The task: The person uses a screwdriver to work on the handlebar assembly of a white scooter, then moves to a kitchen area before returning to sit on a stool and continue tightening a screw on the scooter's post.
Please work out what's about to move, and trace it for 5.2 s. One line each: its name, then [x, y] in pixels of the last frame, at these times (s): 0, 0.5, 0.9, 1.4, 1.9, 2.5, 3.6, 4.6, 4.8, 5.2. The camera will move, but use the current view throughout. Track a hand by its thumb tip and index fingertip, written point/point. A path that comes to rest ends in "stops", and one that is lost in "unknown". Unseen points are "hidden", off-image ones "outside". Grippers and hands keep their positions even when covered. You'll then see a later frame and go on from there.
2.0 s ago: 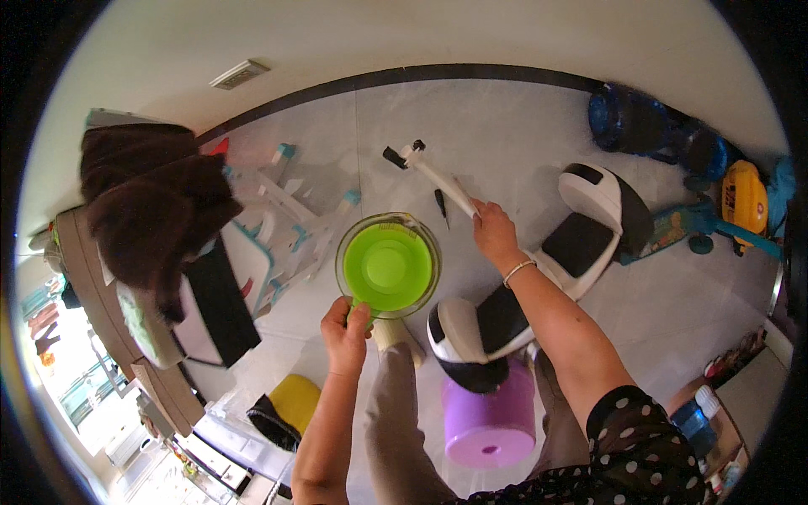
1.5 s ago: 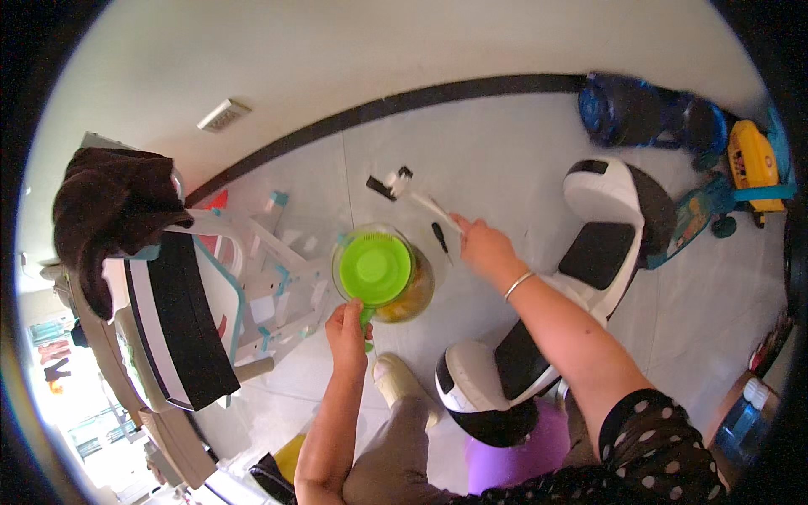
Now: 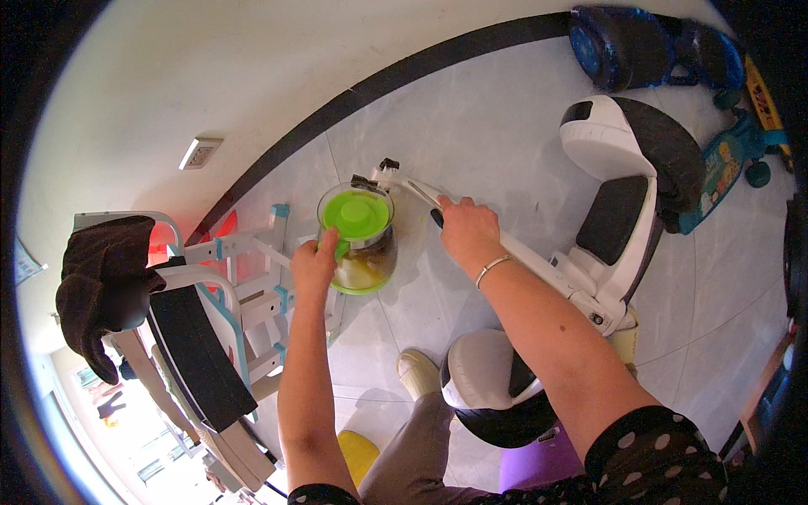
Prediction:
glass oil jug with green lid: [357, 236] [361, 236] [360, 234] [363, 233] [357, 231] [358, 230] [388, 267] [378, 295] stops
red-handled screwdriver: [433, 202] [434, 202] [434, 201] [435, 201] [434, 201] [435, 201] [436, 201] [445, 207] [431, 200] [400, 283]
left hand: [331, 229]/[330, 258] [336, 224]/[328, 255] [338, 220]/[321, 250] [341, 214]/[323, 244] [338, 211]/[317, 241] [338, 211]/[316, 239] [365, 299]/[373, 307] [349, 339]/[340, 330] [379, 328]/[364, 311] [375, 267]/[384, 264]
right hand: [452, 219]/[447, 203] [453, 218]/[448, 204] [452, 217]/[448, 203] [452, 216]/[449, 203] [451, 219]/[447, 202] [455, 224]/[448, 200] [458, 223]/[449, 197] [460, 212]/[446, 191] [437, 215]/[422, 196] [399, 289]/[386, 281]

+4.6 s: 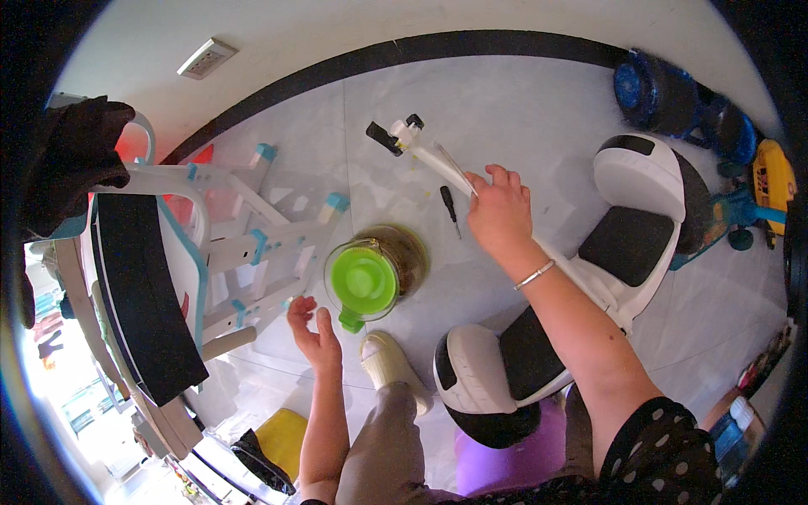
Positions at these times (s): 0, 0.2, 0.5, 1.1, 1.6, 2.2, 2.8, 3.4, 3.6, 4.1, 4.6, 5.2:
red-handled screwdriver: [467, 184] [460, 172] [406, 253] [365, 314] [362, 323] [369, 321] [364, 334] [376, 331] [379, 327] [382, 280] [374, 150] [374, 135]
left hand: [322, 310]/[312, 297] [370, 302]/[357, 278] [383, 229]/[390, 229] [347, 269]/[360, 288] [345, 280]/[359, 297] [352, 281]/[365, 299] [354, 296]/[364, 316] [366, 293]/[379, 313] [372, 289]/[381, 310] [375, 237]/[389, 251] [378, 159]/[370, 140] [378, 133]/[371, 118]
right hand: [481, 193]/[472, 168] [463, 189]/[451, 165] [405, 259]/[389, 248] [414, 186]/[415, 159] [394, 178]/[400, 154] [402, 193]/[404, 165] [418, 184]/[418, 154] [409, 167]/[407, 148] [403, 164]/[403, 144] [400, 163]/[403, 149] [402, 154]/[401, 146] [386, 171]/[390, 146]

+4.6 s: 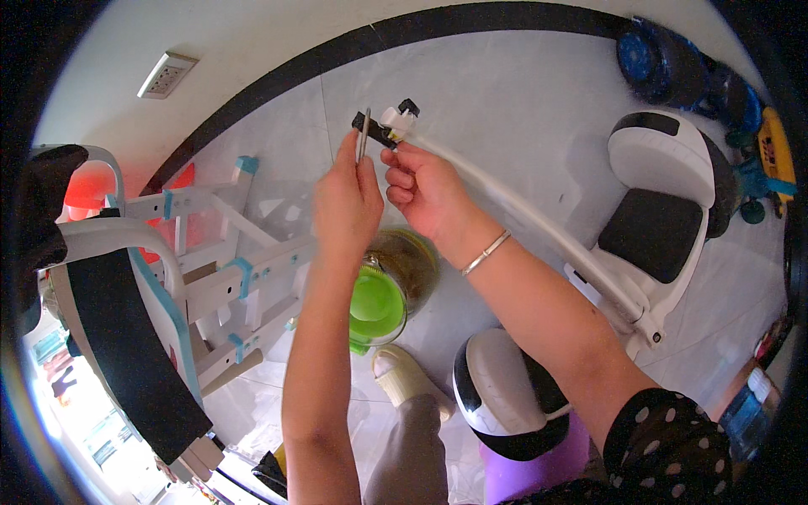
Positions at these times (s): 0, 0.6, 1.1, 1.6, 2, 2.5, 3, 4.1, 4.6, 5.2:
red-handled screwdriver: [361, 151] [360, 133] [347, 139] stops
left hand: [367, 162]/[355, 140] [364, 131]/[353, 114] [365, 135]/[354, 117] [364, 135]/[353, 118] stops
right hand: [394, 152]/[392, 143] [378, 174]/[379, 144] [427, 197]/[422, 166] [419, 184]/[410, 158] [405, 149]/[408, 120] [400, 157]/[405, 123] [424, 166]/[416, 137] [417, 186]/[416, 144] [411, 170]/[408, 126] [436, 160]/[430, 130]

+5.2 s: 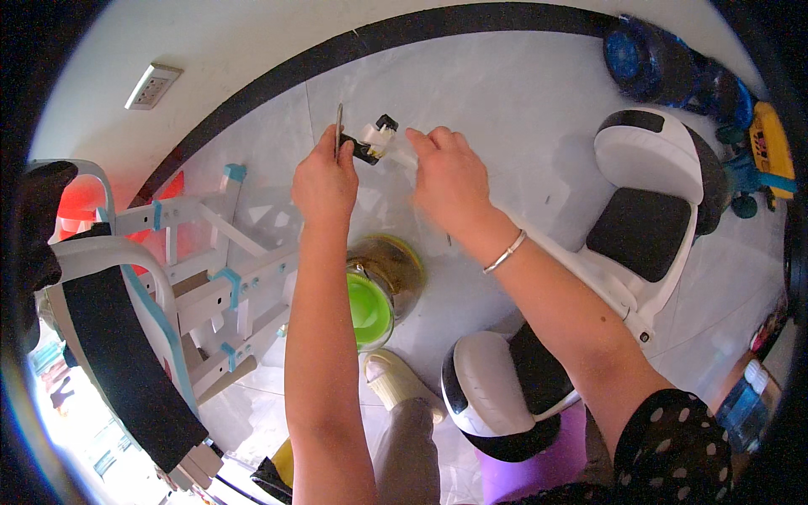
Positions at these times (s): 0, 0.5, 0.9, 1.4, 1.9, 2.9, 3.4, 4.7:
red-handled screwdriver: [337, 146] [342, 146] [339, 216] [339, 139] [337, 136] [329, 145] stops
left hand: [347, 145]/[335, 129] [350, 147]/[340, 135] [348, 198]/[336, 174] [346, 137]/[334, 129] [348, 135]/[339, 142] [343, 141]/[337, 148] stops
right hand: [421, 165]/[415, 136] [451, 190]/[452, 152] [449, 188]/[436, 151] [430, 212]/[416, 179] [433, 232]/[421, 196] [375, 171]/[384, 139] [394, 204]/[389, 159] [369, 193]/[368, 164]

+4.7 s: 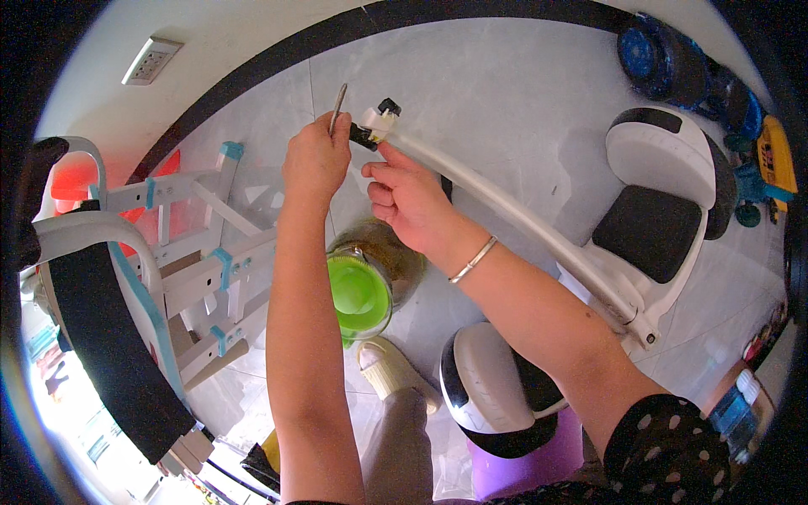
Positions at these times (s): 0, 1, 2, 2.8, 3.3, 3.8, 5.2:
red-handled screwdriver: [335, 121] [336, 118] [336, 118] [332, 122] [329, 327] [429, 244] [412, 152]
left hand: [343, 117]/[337, 123] [346, 116]/[337, 122] [345, 117]/[336, 123] [345, 118]/[334, 120] [329, 275]/[354, 262] [311, 330]/[285, 308] [337, 322]/[344, 328]
right hand: [369, 173]/[369, 143] [405, 195]/[405, 156] [389, 152]/[385, 156] [373, 174]/[367, 152] [364, 279]/[333, 235] [387, 263]/[388, 257] [384, 137]/[380, 143]

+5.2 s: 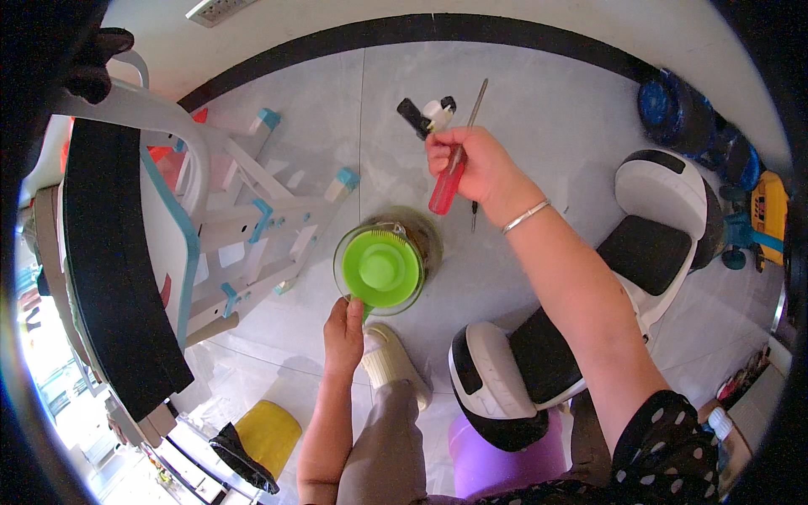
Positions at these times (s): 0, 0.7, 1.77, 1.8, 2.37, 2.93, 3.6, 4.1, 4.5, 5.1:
red-handled screwdriver: [460, 151] [487, 240] [471, 171] [469, 168] [571, 322] [617, 423] hidden hidden hidden hidden
left hand: [355, 300]/[357, 308] [358, 294]/[365, 305] [356, 296]/[366, 299] [356, 297]/[365, 299] [365, 290]/[372, 296] [341, 307]/[345, 314] unknown
right hand: [437, 133]/[432, 138] [459, 207]/[452, 182] [455, 148]/[446, 143] [453, 144]/[446, 141] [549, 261]/[522, 226] [610, 393]/[597, 350] unknown

